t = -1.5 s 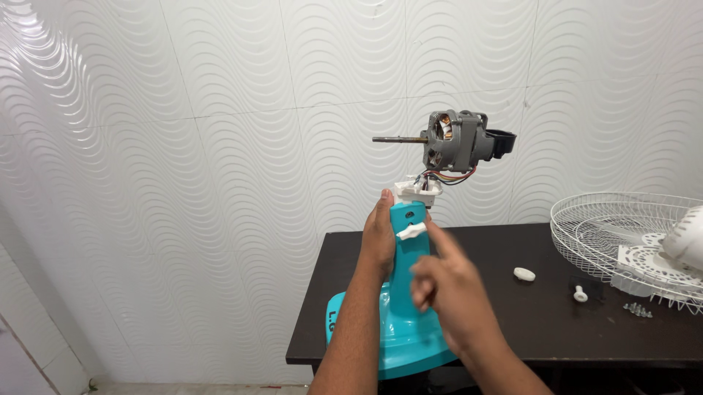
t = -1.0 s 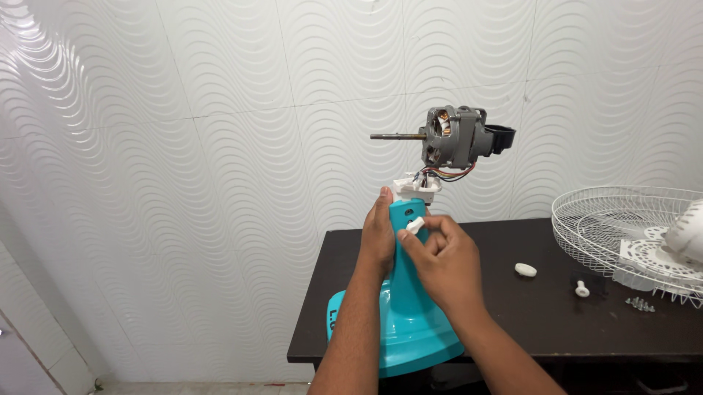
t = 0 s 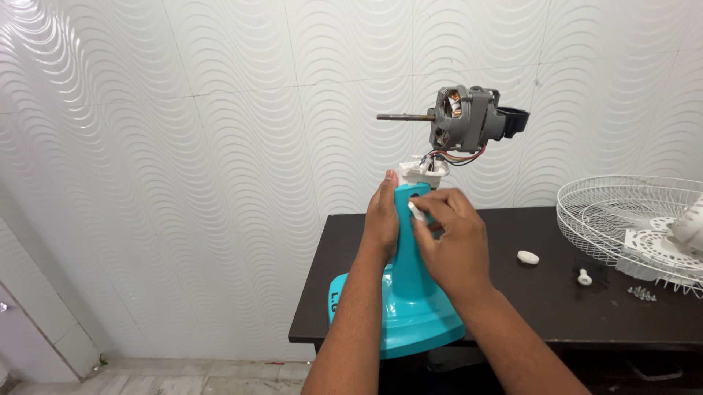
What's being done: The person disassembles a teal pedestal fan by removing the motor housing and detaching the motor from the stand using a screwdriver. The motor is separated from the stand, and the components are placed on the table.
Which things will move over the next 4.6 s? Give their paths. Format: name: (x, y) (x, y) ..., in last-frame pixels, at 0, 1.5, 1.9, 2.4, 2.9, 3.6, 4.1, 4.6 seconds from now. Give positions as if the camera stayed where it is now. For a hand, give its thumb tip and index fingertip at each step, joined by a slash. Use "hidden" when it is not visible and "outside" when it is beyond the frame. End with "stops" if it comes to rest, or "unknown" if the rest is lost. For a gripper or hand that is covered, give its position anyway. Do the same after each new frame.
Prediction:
grey fan motor: (465, 118) (464, 123) (458, 117) (452, 119) (452, 119) (451, 124) (454, 127) (459, 128)
white wing knob bolt: (416, 212) (427, 229) (536, 260) (692, 315) outside (702, 309) stops
left hand: (386, 173)/(413, 180) (387, 175)/(417, 187) (382, 171)/(421, 193) (380, 171)/(420, 194) (380, 171)/(419, 195) (381, 173)/(419, 197) (381, 176)/(419, 196) (385, 177)/(425, 198)
right hand: (414, 220)/(411, 198) (414, 230)/(425, 232) (517, 263)/(530, 255) (671, 312)/(684, 302) (672, 315)/(702, 316) (682, 324)/(693, 316) (674, 330)/(680, 329) (557, 301)/(560, 302)

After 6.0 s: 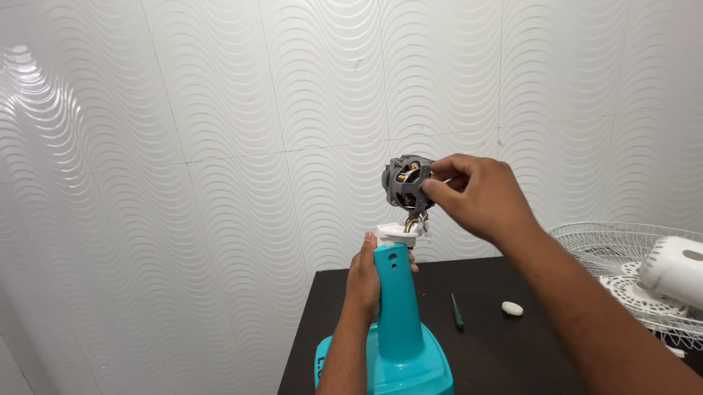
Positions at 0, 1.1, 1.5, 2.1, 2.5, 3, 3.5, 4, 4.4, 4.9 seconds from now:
teal fan stand: (399, 318) (395, 317) (392, 316) (397, 314) (397, 315) (396, 315) (399, 321) (393, 327) (350, 329) (340, 327)
grey fan motor: (411, 182) (399, 185) (400, 185) (406, 184) (406, 184) (408, 184) (425, 184) (493, 210) (506, 266) (486, 282)
green screwdriver: (457, 313) (457, 313) (442, 318) (445, 330) (436, 335) (435, 334) (440, 302) (526, 283) (507, 311) hidden
left hand: (365, 233)/(405, 250) (362, 233)/(403, 252) (362, 233)/(402, 253) (365, 232)/(404, 252) (366, 232)/(406, 252) (368, 228)/(404, 234) (410, 223)/(416, 224) (448, 230)/(443, 237) (470, 270)/(448, 276) (457, 267)/(436, 277)
right hand: (430, 184)/(436, 171) (449, 279)/(453, 268) (446, 332)/(446, 328) (442, 338)/(439, 333) (433, 339)/(431, 335) (433, 337)/(427, 328) (447, 316)/(447, 286) (512, 302)/(517, 278) (495, 300)/(496, 296) (470, 305)/(484, 319)

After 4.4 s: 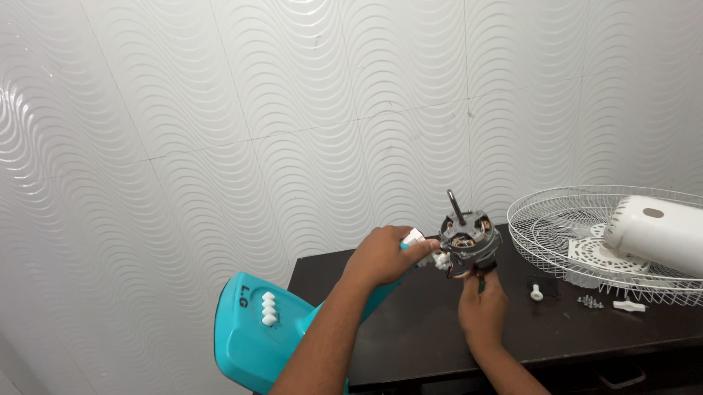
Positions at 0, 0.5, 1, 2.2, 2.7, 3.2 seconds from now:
teal fan stand: (321, 318) (316, 316) (316, 313) (315, 305) stops
grey fan motor: (469, 239) (456, 256) (450, 266) stops
green screwdriver: (481, 282) hidden hidden (487, 267) (434, 293) (429, 283)
left hand: (436, 247)/(417, 254) (427, 244)/(410, 256) (425, 248)/(402, 269) (398, 295)/(389, 256) stops
right hand: (469, 272)/(471, 267) (448, 279)/(465, 290) (446, 292)/(464, 290) (472, 268)/(485, 250) (425, 291)/(427, 283) (423, 273)/(421, 281)

